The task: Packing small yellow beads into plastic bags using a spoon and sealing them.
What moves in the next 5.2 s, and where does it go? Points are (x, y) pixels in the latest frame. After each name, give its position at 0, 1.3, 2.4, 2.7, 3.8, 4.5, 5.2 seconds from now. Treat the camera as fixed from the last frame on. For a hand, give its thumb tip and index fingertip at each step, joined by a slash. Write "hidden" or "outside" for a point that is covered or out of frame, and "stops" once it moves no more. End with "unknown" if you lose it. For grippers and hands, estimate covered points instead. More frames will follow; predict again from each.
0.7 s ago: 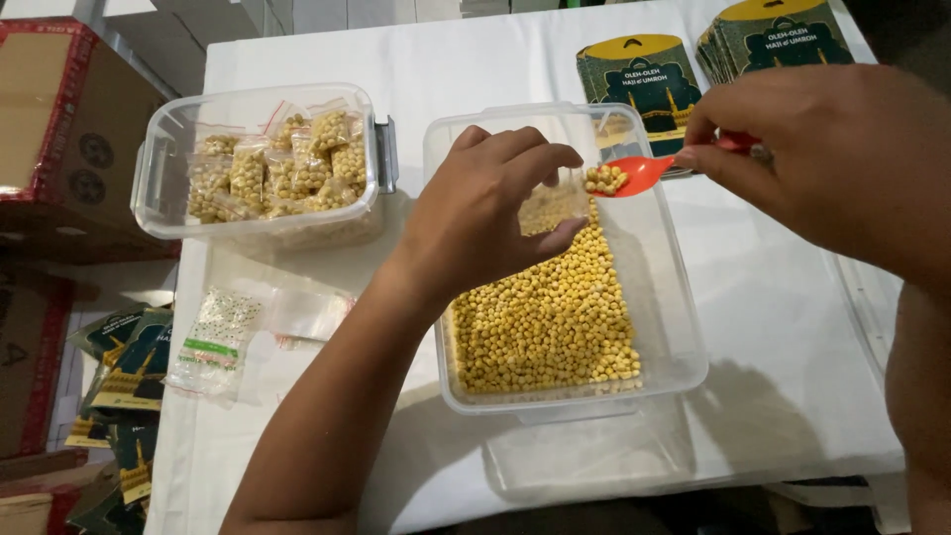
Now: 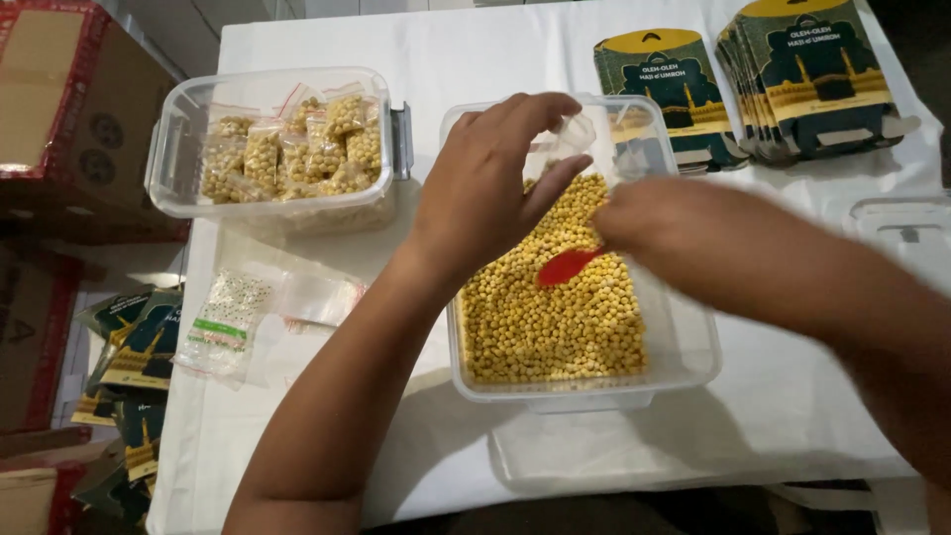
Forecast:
red plastic spoon: (585, 259) (688, 150) (580, 284) (563, 338) (685, 173) (655, 203) (555, 325)
small clear plastic zip bag: (559, 147) (571, 187) (578, 150) (569, 131) (569, 194) (565, 158) (556, 123)
left hand: (586, 162)/(574, 116) (599, 204)/(588, 158) (593, 174)/(586, 128) (578, 151)/(578, 113) (599, 218)/(590, 166) (587, 175)/(579, 130) (574, 144)/(568, 94)
right hand: (606, 240)/(605, 261) (722, 137)/(732, 134) (607, 296)/(583, 280) (598, 326)/(590, 342) (711, 161)/(730, 164) (681, 188)/(684, 207) (576, 315)/(571, 332)

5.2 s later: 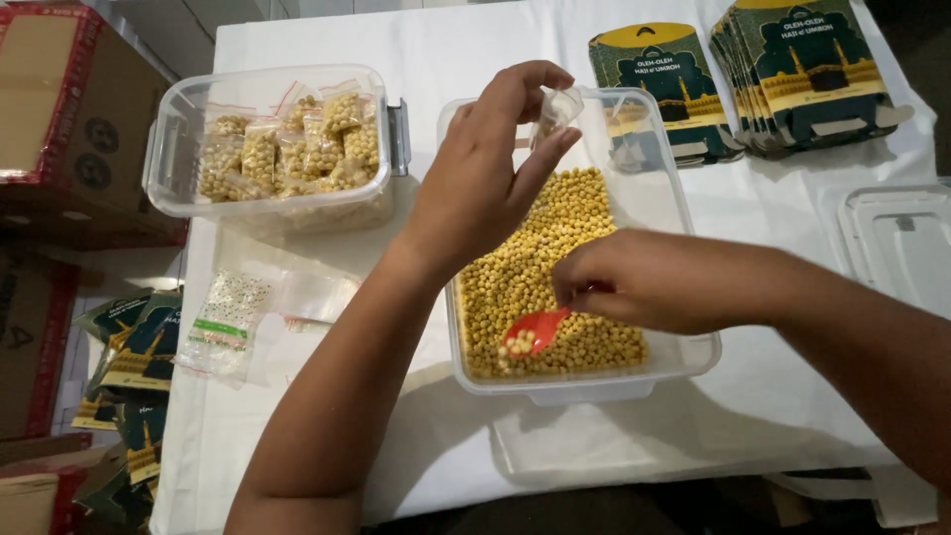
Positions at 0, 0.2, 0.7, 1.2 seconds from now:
red plastic spoon: (556, 318) (586, 286) (684, 141) (672, 149)
small clear plastic zip bag: (554, 114) (557, 118) (574, 165) (577, 177)
left hand: (573, 136)/(566, 86) (574, 140)/(569, 101) (600, 189)/(591, 138) (604, 201)/(590, 152)
right hand: (577, 307)/(573, 325) (615, 280)/(604, 287) (727, 131)/(727, 127) (716, 143)/(717, 142)

